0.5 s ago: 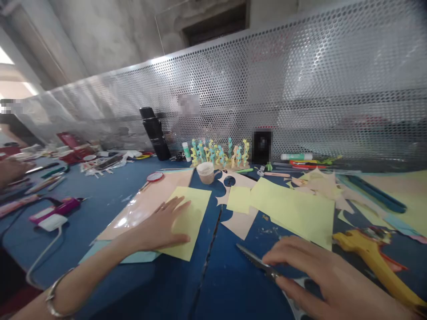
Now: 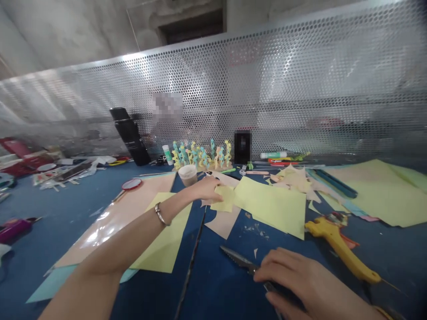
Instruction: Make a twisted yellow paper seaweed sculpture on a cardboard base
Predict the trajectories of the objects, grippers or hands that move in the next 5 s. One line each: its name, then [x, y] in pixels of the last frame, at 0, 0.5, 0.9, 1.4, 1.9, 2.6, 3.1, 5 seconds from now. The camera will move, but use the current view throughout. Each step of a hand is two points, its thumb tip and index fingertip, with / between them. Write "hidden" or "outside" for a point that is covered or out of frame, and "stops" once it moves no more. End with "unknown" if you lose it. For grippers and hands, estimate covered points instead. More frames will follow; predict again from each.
small yellow paper rectangle: [223, 199] [227, 189] [220, 178] [211, 183] [233, 213] [243, 272] stops
large silver scissors: [259, 272] [263, 274] [264, 275] [265, 268] [291, 234] [293, 233] [295, 232] [281, 243]
medium yellow paper sheet: [271, 204] [271, 204] [271, 204] [271, 204] [271, 204] [271, 204] [267, 200] [208, 158]
left hand: [224, 199]/[224, 191] [223, 186]/[221, 186] [214, 176]/[213, 190] [208, 189]/[210, 189] [228, 215]/[229, 222] [235, 229]/[231, 224] [253, 186]/[245, 187] [197, 174]/[191, 170]
right hand: [272, 294]/[255, 289] [276, 277]/[262, 277] [292, 296]/[271, 277] [296, 291]/[267, 262] [293, 248]/[281, 230] [290, 252]/[288, 242] [287, 251]/[283, 240] [271, 199]/[272, 189]

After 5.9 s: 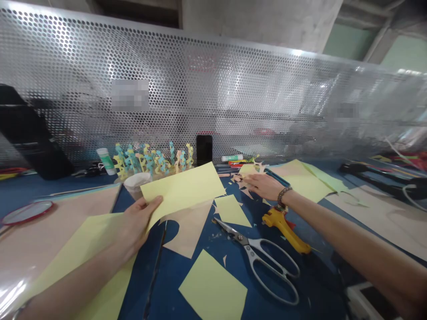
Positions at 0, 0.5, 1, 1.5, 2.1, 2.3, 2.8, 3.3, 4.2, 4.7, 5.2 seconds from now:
large silver scissors: [246, 242] [246, 242] [246, 242] [246, 242] [246, 242] [246, 242] [246, 242] [246, 242] [248, 239] [250, 238] [259, 219]
medium yellow paper sheet: [183, 190] [181, 188] [196, 191] [214, 194] [193, 207] [208, 214] [207, 217] [208, 213] [216, 234] [192, 228] [208, 241]
pink paper scrap with curved cutouts: [251, 181] [261, 177] [257, 180] stops

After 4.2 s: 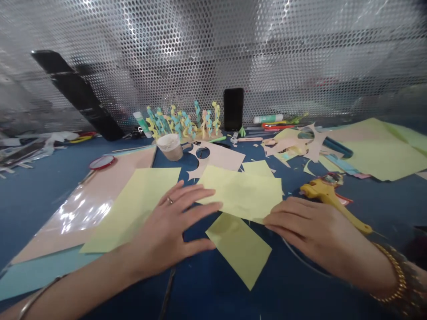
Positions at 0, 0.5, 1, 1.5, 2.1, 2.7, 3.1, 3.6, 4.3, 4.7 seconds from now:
large silver scissors: [278, 206] [279, 204] [293, 186] stops
medium yellow paper sheet: [240, 194] [215, 186] [232, 199] [236, 207] stops
left hand: [209, 230]/[217, 200] [199, 208]/[205, 205] [212, 226]/[222, 224] [212, 234]/[222, 235] [215, 224]/[211, 231] [212, 221]/[203, 228] [211, 219]/[202, 229] [209, 218]/[201, 228] [199, 216]/[202, 220] [194, 228]/[233, 228]
right hand: [276, 227]/[264, 227] [292, 217]/[288, 209] [274, 235]/[268, 225] unknown

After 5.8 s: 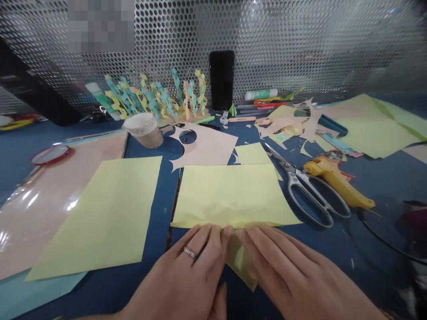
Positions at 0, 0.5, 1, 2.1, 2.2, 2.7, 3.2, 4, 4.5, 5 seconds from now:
medium yellow paper sheet: [232, 196] [229, 196] [229, 196] [234, 200] [246, 198] [236, 197] [227, 186] [228, 158] [224, 150] [224, 118]
left hand: [222, 277]/[232, 238] [220, 270]/[236, 234] [218, 270]/[236, 232] [178, 218]/[182, 191] [227, 217]/[230, 176] [223, 205]/[219, 162] [206, 168]/[202, 171] [206, 170]/[213, 172] [184, 158]/[189, 143] [190, 233]/[191, 134]
right hand: [268, 266]/[241, 244] [256, 265]/[240, 237] [295, 273]/[273, 240] [275, 273]/[254, 262] [262, 266]/[245, 246] unknown

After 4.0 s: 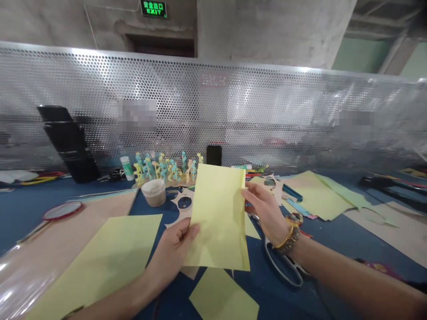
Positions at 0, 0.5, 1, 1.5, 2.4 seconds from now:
large silver scissors: [268, 244] [268, 244] [268, 244] [268, 244] [275, 232]
medium yellow paper sheet: [218, 217] [216, 211] [216, 190] [200, 193] [194, 185]
left hand: [203, 226]/[208, 228] [190, 216]/[192, 205] [195, 260]/[196, 200] [198, 220]/[196, 213] [206, 215]/[210, 230]
right hand: [239, 192]/[238, 187] [237, 183]/[233, 182] [237, 173]/[236, 175] [213, 214]/[211, 208] [277, 234]/[290, 249]

